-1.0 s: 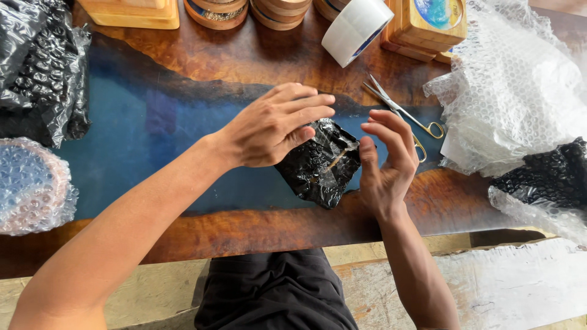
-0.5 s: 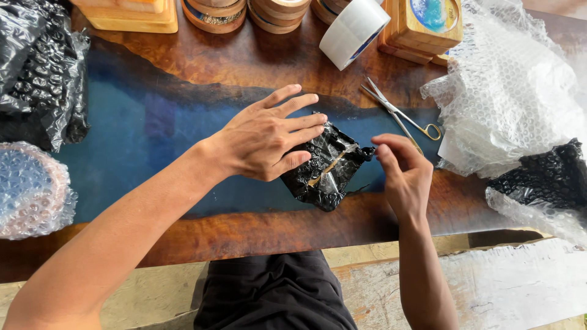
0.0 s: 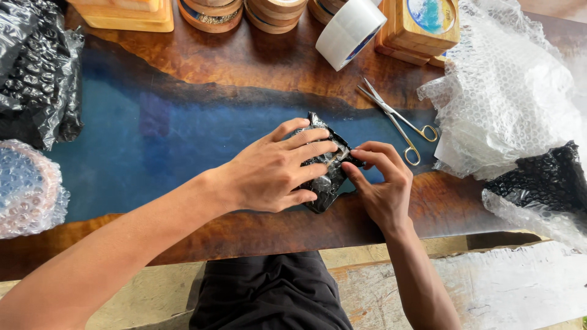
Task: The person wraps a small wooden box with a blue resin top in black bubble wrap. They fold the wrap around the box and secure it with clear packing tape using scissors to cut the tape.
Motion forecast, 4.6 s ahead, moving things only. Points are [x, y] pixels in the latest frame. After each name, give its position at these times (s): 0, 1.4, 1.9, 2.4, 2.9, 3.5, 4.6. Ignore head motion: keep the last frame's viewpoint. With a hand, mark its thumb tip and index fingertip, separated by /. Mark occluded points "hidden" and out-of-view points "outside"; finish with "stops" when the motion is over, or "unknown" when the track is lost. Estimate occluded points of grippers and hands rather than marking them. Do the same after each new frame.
box wrapped in black bubble wrap: [320, 165] [317, 164] [318, 164] [319, 163] [314, 165] [300, 158] [294, 133]
left hand: [313, 197]/[318, 173] [314, 191]/[331, 153] [316, 191]/[325, 159] [312, 187]/[334, 150] [310, 185]/[335, 134] [276, 144]/[283, 96] [263, 98]/[265, 88]
right hand: [344, 164]/[352, 154] [330, 177]/[330, 174] [330, 180]/[336, 173] [337, 176]/[367, 131] [298, 213]/[328, 156] [294, 204]/[343, 141] [327, 136]/[321, 117]

